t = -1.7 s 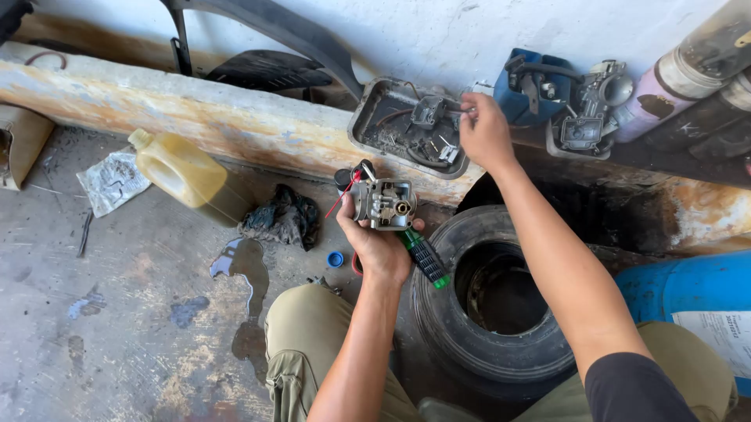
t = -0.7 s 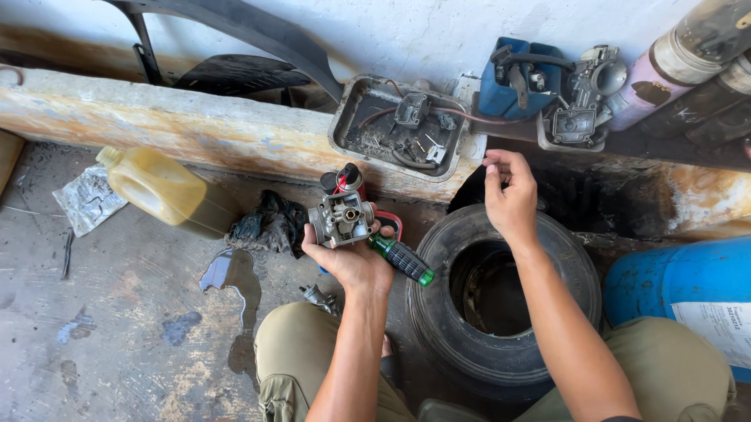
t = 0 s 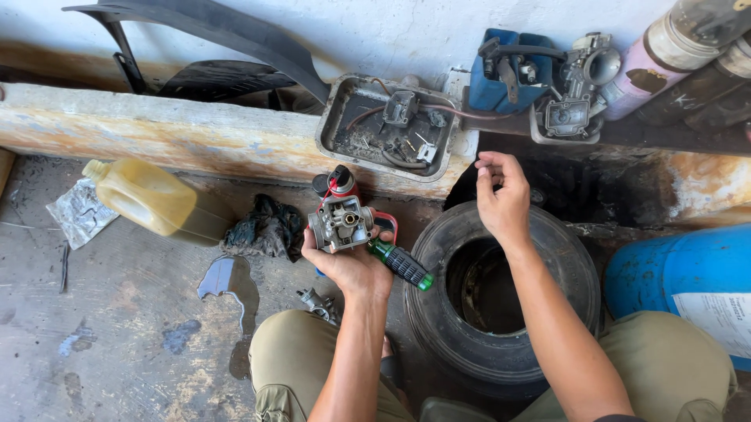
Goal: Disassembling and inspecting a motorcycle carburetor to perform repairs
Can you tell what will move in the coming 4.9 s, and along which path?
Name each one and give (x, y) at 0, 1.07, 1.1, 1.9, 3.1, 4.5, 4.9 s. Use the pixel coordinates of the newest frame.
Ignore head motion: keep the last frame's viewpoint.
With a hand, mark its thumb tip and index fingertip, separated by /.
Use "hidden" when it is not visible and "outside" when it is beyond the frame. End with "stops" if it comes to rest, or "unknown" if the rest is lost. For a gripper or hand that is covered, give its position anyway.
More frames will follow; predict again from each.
silver carburetor body: (341, 224) (581, 268) (599, 276) hidden hidden hidden hidden
green and black screwdriver: (400, 263) (622, 368) (650, 388) hidden hidden hidden hidden
left hand: (299, 226)/(341, 205) (534, 226)/(581, 241) (554, 229)/(601, 246) unknown
right hand: (484, 171)/(479, 155) (694, 236)/(659, 229) (731, 245)/(690, 237) unknown

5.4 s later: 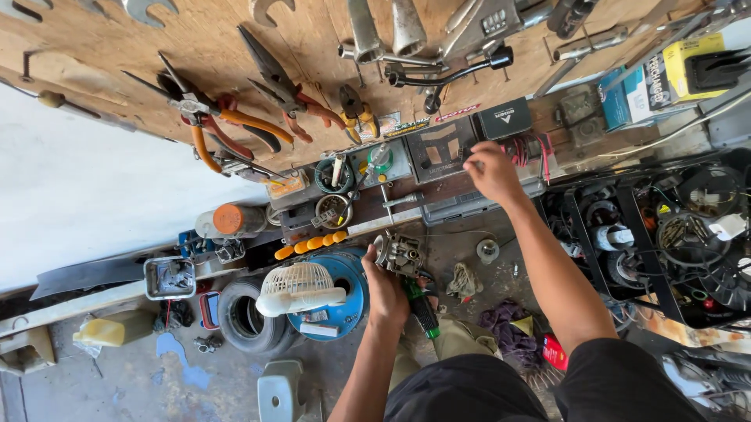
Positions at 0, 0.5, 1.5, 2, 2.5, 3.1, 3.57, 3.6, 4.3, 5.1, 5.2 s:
silver carburetor body: (398, 253) (381, 265) (228, 410) outside outside (63, 347) (146, 316) (150, 315) (180, 305) (194, 294) (195, 294)
green and black screwdriver: (421, 308) (406, 317) outside outside outside (84, 383) (162, 341) (166, 339) (201, 316) (210, 303) (214, 301)
black carburetor float: hidden (458, 156) (238, 332) (130, 379) (67, 330) (143, 321) (192, 303) (195, 301) (209, 298) (214, 294) (215, 292)
left hand: (369, 241)/(403, 244) (350, 253)/(383, 250) outside/(229, 390) outside outside (31, 348)/(71, 333) (122, 314)/(153, 304) (125, 313)/(156, 303) (160, 311)/(172, 297) (176, 300)/(184, 291) (177, 298)/(187, 289)
right hand: (466, 166)/(470, 165) (459, 167)/(464, 166) (246, 331)/(247, 330) (139, 371)/(139, 374) (75, 323)/(74, 328) (150, 307)/(146, 310) (198, 294)/(196, 296) (201, 293)/(198, 295) (210, 295)/(210, 295) (214, 291)/(218, 290) (216, 289)/(219, 288)

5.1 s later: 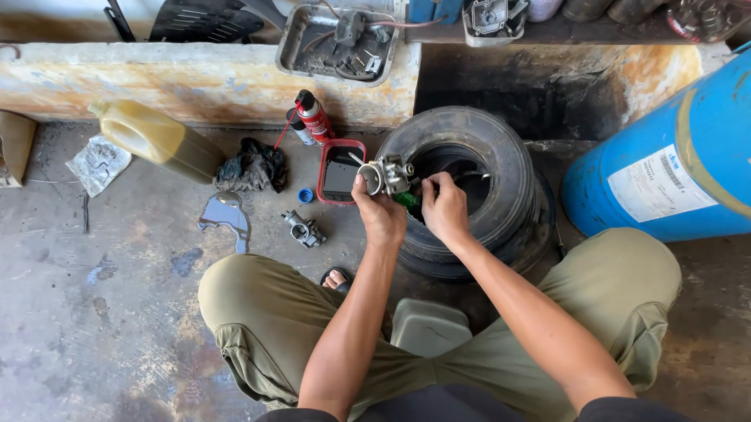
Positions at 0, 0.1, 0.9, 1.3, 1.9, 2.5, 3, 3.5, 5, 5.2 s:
silver carburetor body: (385, 176) (382, 178) (389, 207) (401, 221) (405, 218) (400, 219) (399, 220) (399, 219) (400, 216) (398, 212)
green and black screwdriver: (408, 202) (411, 203) (433, 250) (445, 266) stops
black carburetor float: (420, 188) (422, 186) (436, 181) (436, 187) (436, 191) (434, 193) (433, 193) (433, 193) (437, 190) (450, 178)
left hand: (354, 175)/(366, 165) (351, 174)/(365, 167) (361, 190)/(384, 179) (371, 199)/(404, 184) (381, 196)/(414, 180) (375, 197)/(408, 181) (374, 196)/(408, 181) (373, 197)/(408, 180) (374, 189)/(403, 180) (371, 186)/(396, 183)
right hand: (426, 182)/(429, 183) (430, 179)/(431, 182) (452, 167)/(446, 171) (458, 168)/(451, 177) (454, 173)/(448, 180) (449, 178)/(442, 180) (445, 182)/(437, 182) (446, 181)/(438, 181) (448, 180)/(446, 180) (463, 169)/(461, 166)

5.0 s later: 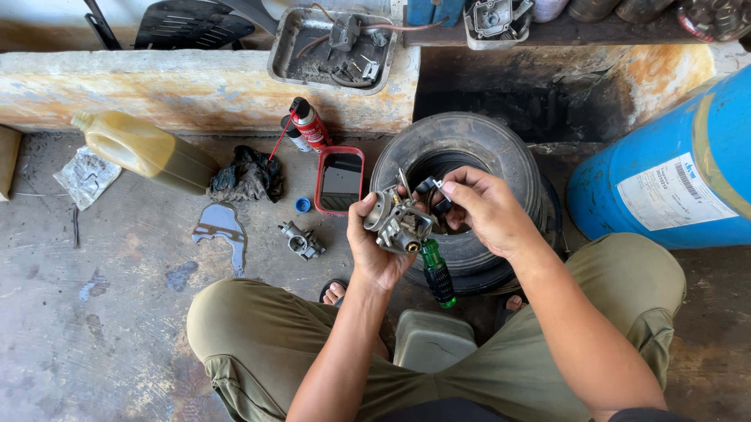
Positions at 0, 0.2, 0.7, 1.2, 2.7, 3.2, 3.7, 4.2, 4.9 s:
silver carburetor body: (397, 223) (394, 218) (396, 212) (404, 210) (403, 221) (399, 249) (408, 252) (401, 255) (399, 256)
green and black screwdriver: (437, 273) (441, 272) (445, 270) (446, 270) (448, 271) (422, 282) hidden hidden hidden
black carburetor float: (434, 195) (447, 182) (451, 177) (453, 210) (442, 215) (442, 198) (443, 193) (444, 201) (444, 204)
left hand: (369, 196)/(399, 186) (366, 193)/(392, 188) (365, 188)/(394, 188) (377, 187)/(397, 189) (380, 202)/(398, 201) (384, 224)/(417, 202) (403, 244)/(429, 205) (396, 245)/(429, 208) (393, 243)/(429, 209)
right hand: (445, 184)/(443, 184) (460, 172)/(457, 170) (470, 175)/(466, 170) (461, 205)/(453, 203) (452, 211)/(438, 208) (455, 190)/(448, 180) (464, 173)/(448, 174) (460, 190)/(449, 185) (457, 191)/(449, 193)

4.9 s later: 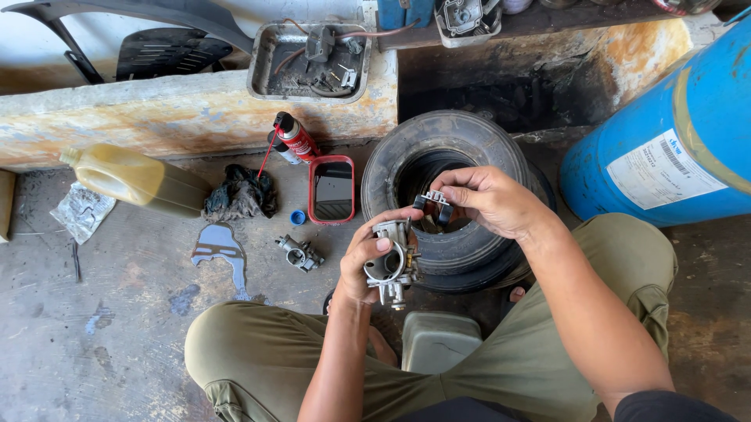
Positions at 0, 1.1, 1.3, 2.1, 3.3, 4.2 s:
silver carburetor body: (391, 260) (393, 261) (393, 261) (394, 261) (393, 245) (401, 232)
green and black screwdriver: hidden hidden hidden hidden (414, 287) (442, 297)
black carburetor float: (433, 205) (435, 209) (436, 209) (436, 205) (416, 195) (421, 213)
left hand: (383, 248)/(418, 211) (386, 250)/(419, 214) (388, 249)/(419, 215) (389, 248)/(421, 211) (376, 213)/(404, 195) (370, 200)/(406, 207)
right hand: (445, 191)/(437, 194) (443, 192)/(436, 199) (443, 191)/(435, 197) (443, 190)/(431, 191) (427, 216)/(431, 186) (435, 230)/(433, 197)

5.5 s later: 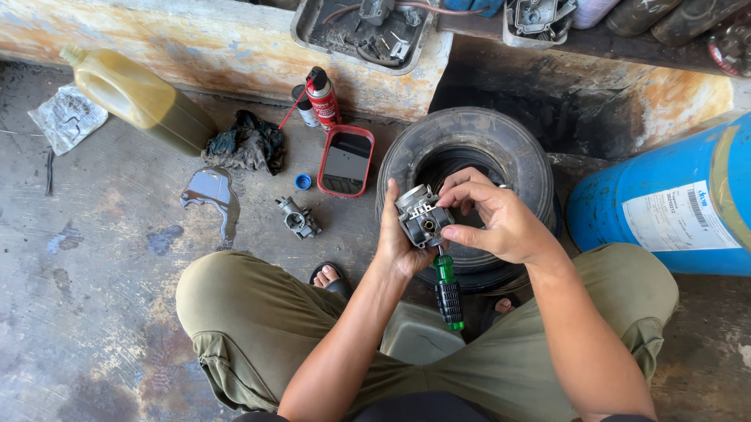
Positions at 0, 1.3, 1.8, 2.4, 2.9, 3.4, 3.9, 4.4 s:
silver carburetor body: (422, 217) (425, 216) (421, 204) (364, 156) (349, 133) (351, 131) (353, 133) (414, 172)
green and black screwdriver: (448, 292) (441, 295) (442, 284) (417, 213) (398, 184) (393, 182) (399, 185) (448, 245)
black carburetor float: (428, 219) (429, 220) (422, 207) (368, 159) (352, 136) (354, 133) (357, 135) (416, 175)
left hand: (387, 173)/(430, 196) (397, 173)/(433, 192) (383, 165)/(420, 188) (318, 133)/(357, 146) (300, 120)/(344, 124) (303, 115)/(344, 121) (302, 116)/(348, 121) (365, 143)/(410, 157)
right hand: (442, 235)/(440, 207) (443, 232)/(442, 203) (460, 198)/(457, 178) (390, 65)/(390, 55) (375, 39)/(383, 43) (367, 45)/(382, 52) (400, 13)/(398, 13) (499, 128)/(496, 130)

